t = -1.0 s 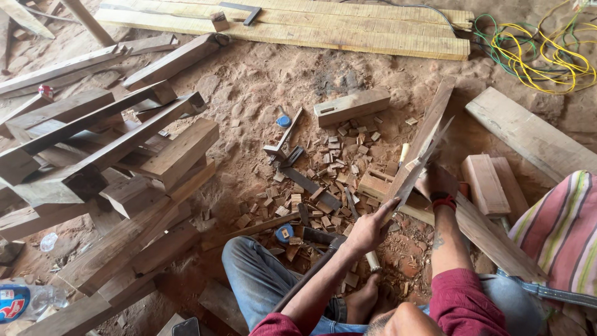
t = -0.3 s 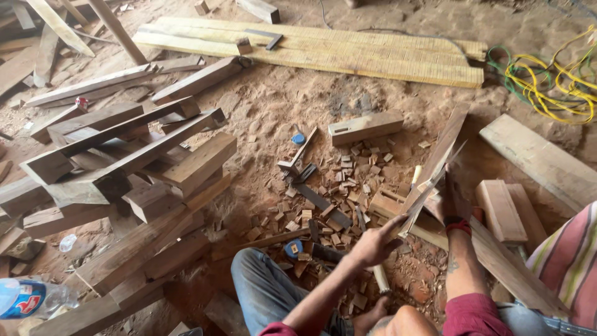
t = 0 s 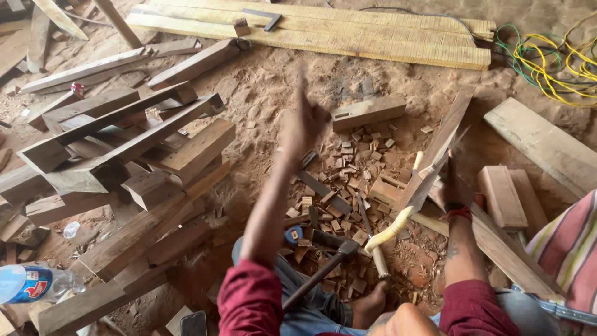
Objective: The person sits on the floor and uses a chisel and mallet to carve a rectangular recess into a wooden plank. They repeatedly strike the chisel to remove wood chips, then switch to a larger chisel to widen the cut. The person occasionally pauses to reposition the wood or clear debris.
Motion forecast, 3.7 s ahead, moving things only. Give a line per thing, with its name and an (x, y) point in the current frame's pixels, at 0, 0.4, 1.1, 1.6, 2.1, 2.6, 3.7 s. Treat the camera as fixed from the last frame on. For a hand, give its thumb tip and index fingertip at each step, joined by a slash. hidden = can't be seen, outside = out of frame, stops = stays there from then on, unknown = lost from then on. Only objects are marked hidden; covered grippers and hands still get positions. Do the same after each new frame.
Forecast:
hand saw with pale yellow handle: (421, 191) (423, 190) (423, 192) (421, 193) (422, 194) (422, 196) (402, 219)
left hand: (321, 105)/(300, 71) (342, 38)/outside (380, 195)/(378, 167) (398, 247)/(389, 200) (399, 245)/(396, 212) (399, 245)/(396, 214) (371, 257)/(387, 231)
right hand: (446, 185)/(451, 152) (446, 185)/(454, 152) (446, 185)/(455, 152) (441, 188)/(457, 153) (432, 188)/(458, 154) (448, 187)/(457, 155) (429, 196)/(446, 181)

